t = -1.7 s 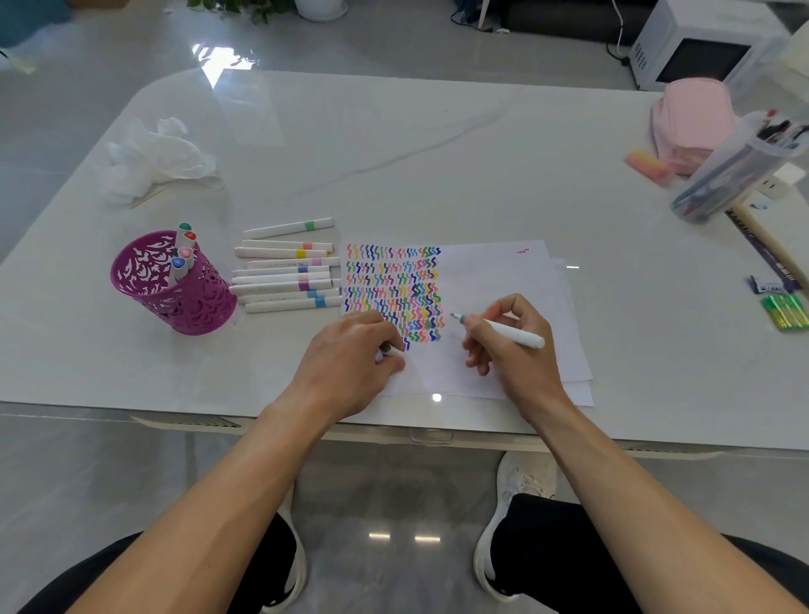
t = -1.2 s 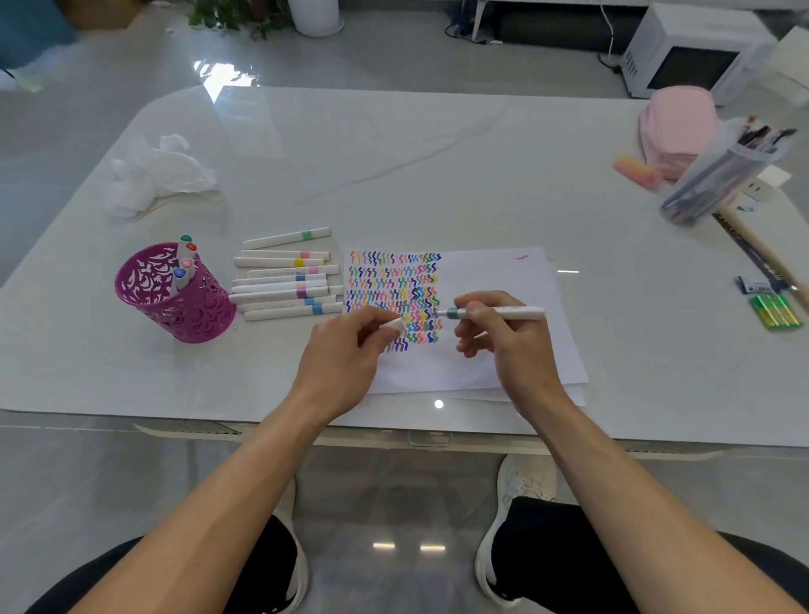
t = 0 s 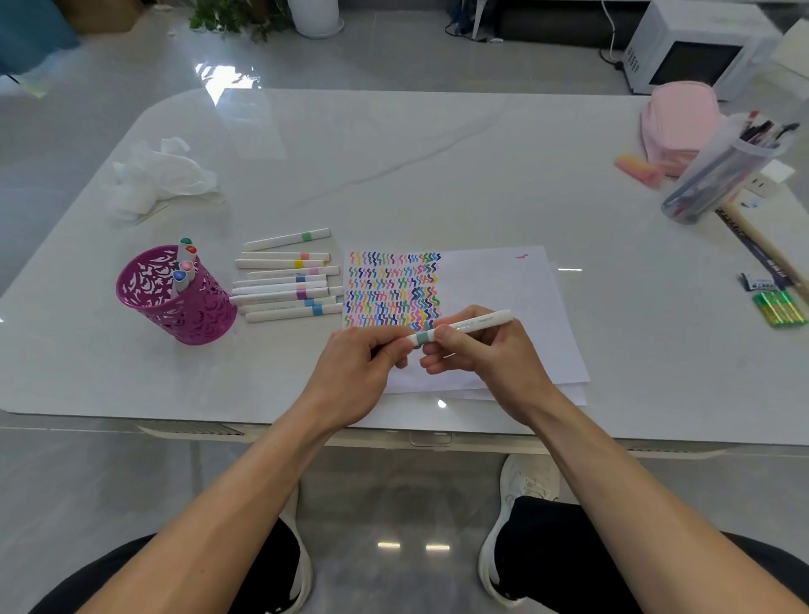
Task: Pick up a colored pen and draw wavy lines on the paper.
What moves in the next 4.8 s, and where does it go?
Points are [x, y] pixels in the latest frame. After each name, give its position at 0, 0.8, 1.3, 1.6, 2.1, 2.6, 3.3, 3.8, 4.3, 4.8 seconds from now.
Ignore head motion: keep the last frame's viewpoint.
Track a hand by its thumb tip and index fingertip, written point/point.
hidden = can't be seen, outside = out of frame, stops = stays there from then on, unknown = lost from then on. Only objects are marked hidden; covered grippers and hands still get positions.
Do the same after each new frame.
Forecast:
white marker with teal-green band: [461, 327] [393, 304] [257, 257] [114, 240] [169, 273] [172, 276] [177, 280] stops
white marker with blue band: [293, 313] [293, 313] [293, 313] [293, 313] [293, 313] [293, 313] [287, 318] [330, 356] [369, 553] [369, 553]
left hand: [406, 337]/[413, 350] [359, 302]/[365, 299] [237, 242]/[225, 217] [101, 235]/[79, 190] [169, 272]/[167, 257] [217, 281]/[183, 239] [318, 324]/[322, 298] [325, 316]/[331, 303] [358, 428]/[341, 392] [339, 348]/[334, 333]
right hand: [440, 330]/[436, 332] [454, 320]/[456, 314] [448, 329]/[445, 325] [449, 331]/[444, 328] [447, 331]/[444, 328] [447, 332]/[444, 329] [453, 326]/[450, 323] [451, 326]/[448, 323] stops

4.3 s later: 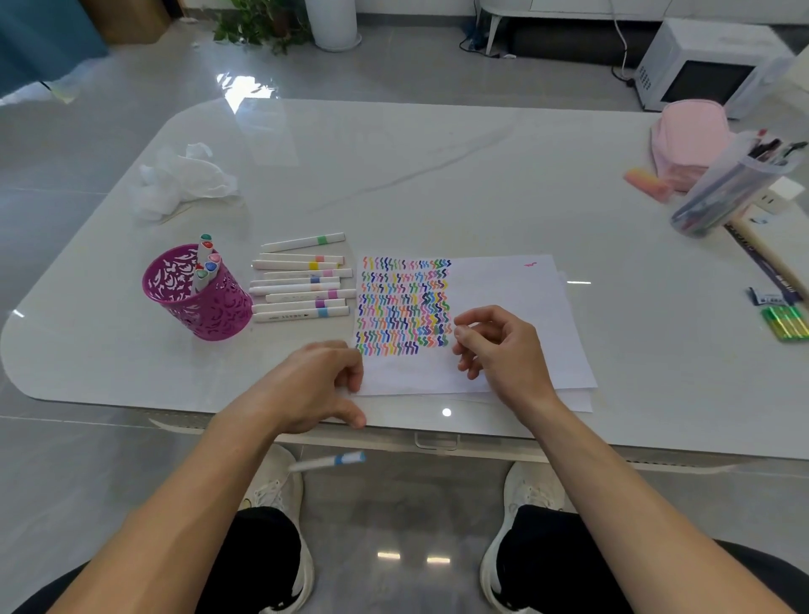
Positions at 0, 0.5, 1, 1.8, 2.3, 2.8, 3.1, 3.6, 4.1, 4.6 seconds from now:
white marker with light blue band: [301, 314] [301, 314] [318, 311] [376, 323] [440, 342] [447, 358] [452, 357] [485, 328] [507, 323] [495, 326]
left hand: [367, 426]/[351, 390] [350, 347]/[346, 333] [325, 317]/[325, 300] [375, 304]/[378, 278] [419, 340]/[416, 335] [424, 352]/[431, 351] [423, 352]/[430, 351] [412, 340]/[414, 334] [421, 354]/[421, 338] [421, 356]/[423, 343]
right hand: [460, 330]/[457, 327] [457, 334]/[453, 330] [457, 334]/[453, 330] [436, 329]/[438, 325] [432, 354]/[427, 342] [424, 363]/[434, 366] [427, 360]/[448, 370] [472, 326]/[473, 311] [487, 312]/[469, 333] [472, 332]/[486, 337]

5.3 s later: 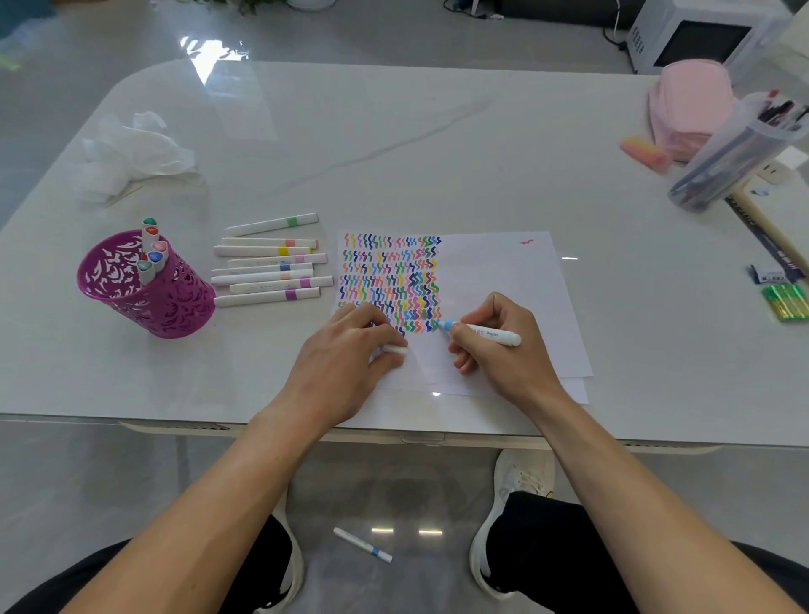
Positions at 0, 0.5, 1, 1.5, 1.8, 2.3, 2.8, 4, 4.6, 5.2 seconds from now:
white marker with light blue band: [482, 333] [484, 336] [484, 319] [468, 318] [458, 321] [450, 325] [422, 309] [126, 270] [128, 274] [130, 277]
left hand: [402, 350]/[405, 335] [402, 349]/[402, 335] [406, 329]/[401, 312] [398, 326]/[397, 314] [408, 329]/[413, 321] [399, 331]/[404, 324] [376, 309]/[379, 300] [127, 273]/[120, 239] [202, 273]/[193, 239] [300, 310]/[300, 276]
right hand: [454, 325]/[470, 333] [456, 331]/[471, 337] [453, 314]/[455, 305] [451, 317]/[437, 317] [451, 301]/[430, 317] [443, 310]/[442, 326] [429, 298]/[426, 305] [422, 311]/[428, 296] [427, 311]/[432, 294] [446, 311]/[450, 297]

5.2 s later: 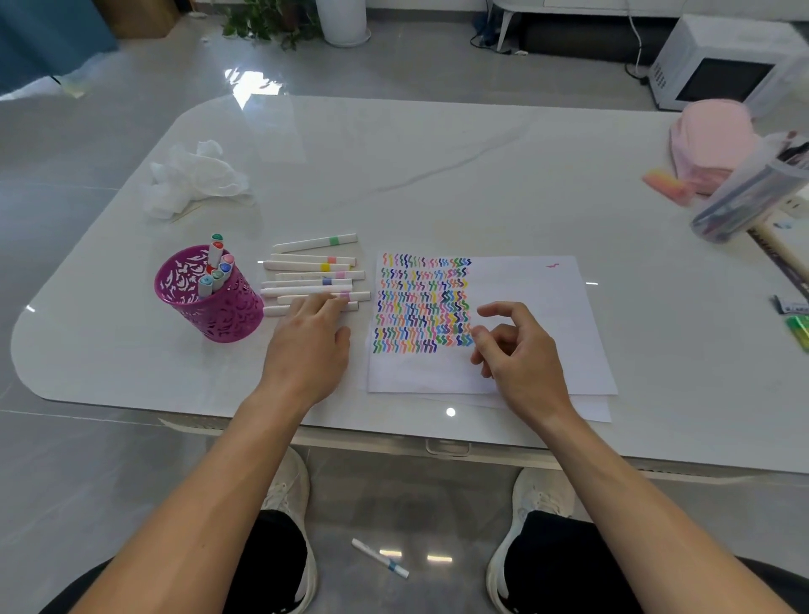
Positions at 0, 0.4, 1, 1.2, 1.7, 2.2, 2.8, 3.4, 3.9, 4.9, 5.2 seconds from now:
white marker with purple band: [311, 308] [338, 333] [370, 289] [377, 311] [455, 353] [454, 368] [453, 373] [461, 365] [470, 316] [514, 352] [486, 363]
left hand: [341, 321]/[342, 291] [352, 332]/[352, 321] [372, 292]/[375, 285] [376, 284]/[381, 252] [423, 332]/[419, 335] [435, 353]/[438, 369] [430, 354]/[439, 362] [428, 340]/[434, 347] [415, 347]/[416, 328] [412, 358]/[407, 348] [417, 359]/[412, 351]
right hand: [477, 327]/[481, 314] [474, 330]/[478, 316] [471, 334]/[470, 326] [468, 332]/[466, 325] [432, 357]/[442, 337] [428, 369]/[441, 370] [431, 369]/[453, 379] [428, 359]/[453, 357] [481, 337]/[461, 320] [480, 343]/[503, 349] [456, 351]/[478, 357]

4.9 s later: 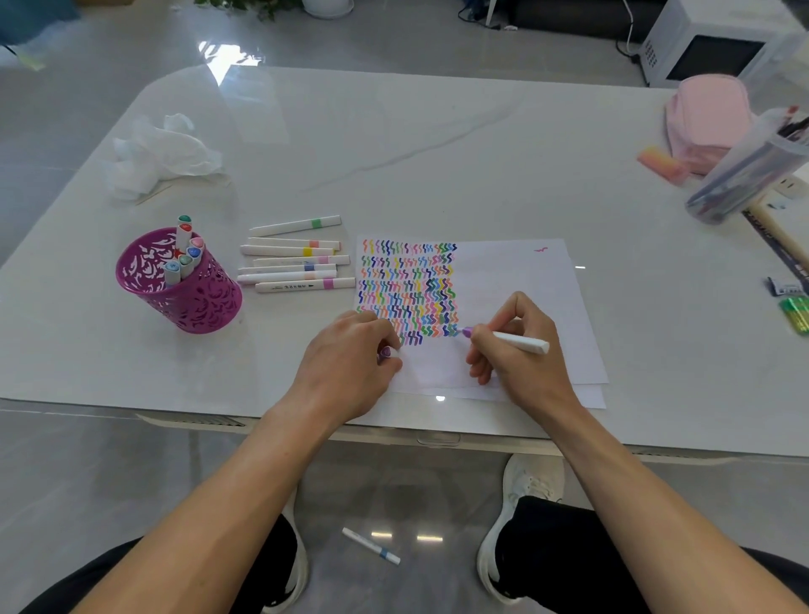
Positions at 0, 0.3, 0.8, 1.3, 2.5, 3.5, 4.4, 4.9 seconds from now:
white marker with purple band: [508, 339] [479, 351] [476, 352] [478, 354] [475, 312] [473, 321] [343, 271] [78, 229]
left hand: [400, 347]/[396, 337] [406, 349]/[401, 340] [407, 349]/[404, 340] [406, 349]/[401, 338] [417, 324]/[431, 319] [417, 329]/[428, 329] [311, 251]/[319, 258] [14, 211]/[10, 168]
right hand: [472, 330]/[496, 337] [447, 339]/[471, 346] [447, 337]/[469, 348] [448, 340]/[471, 348] [467, 301]/[465, 309] [459, 315]/[457, 324] [482, 297]/[479, 304] [459, 317]/[461, 323]

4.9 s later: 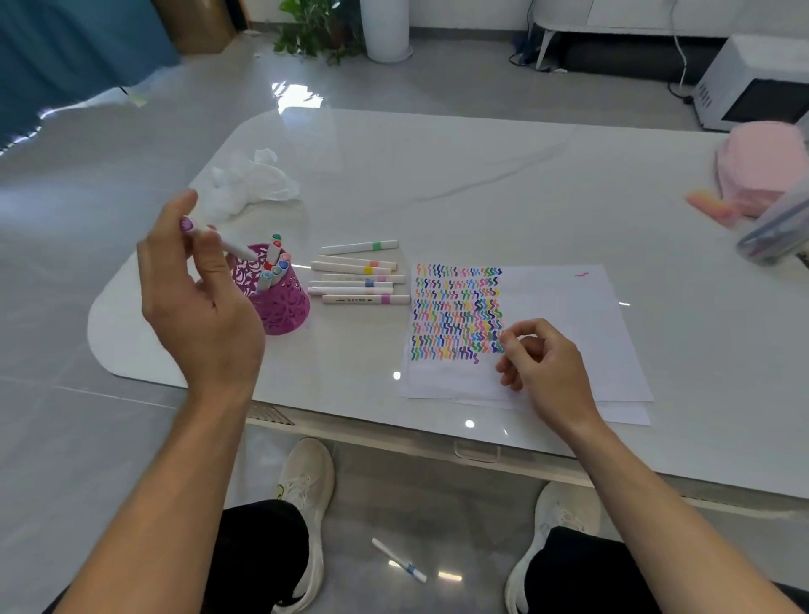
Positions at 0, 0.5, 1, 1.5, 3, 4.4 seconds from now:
white marker with purple band: [222, 242] [271, 275] [270, 280] [269, 287] hidden hidden
left hand: [188, 227]/[186, 196] [258, 279]/[266, 266] [301, 279]/[291, 245] [427, 410]/[428, 393] [404, 388]/[398, 374] [402, 392]/[396, 373]
right hand: [505, 337]/[506, 343] [502, 338]/[502, 342] [508, 336]/[508, 340] [483, 404]/[488, 399] [407, 559]/[410, 562] [417, 564]/[413, 561]

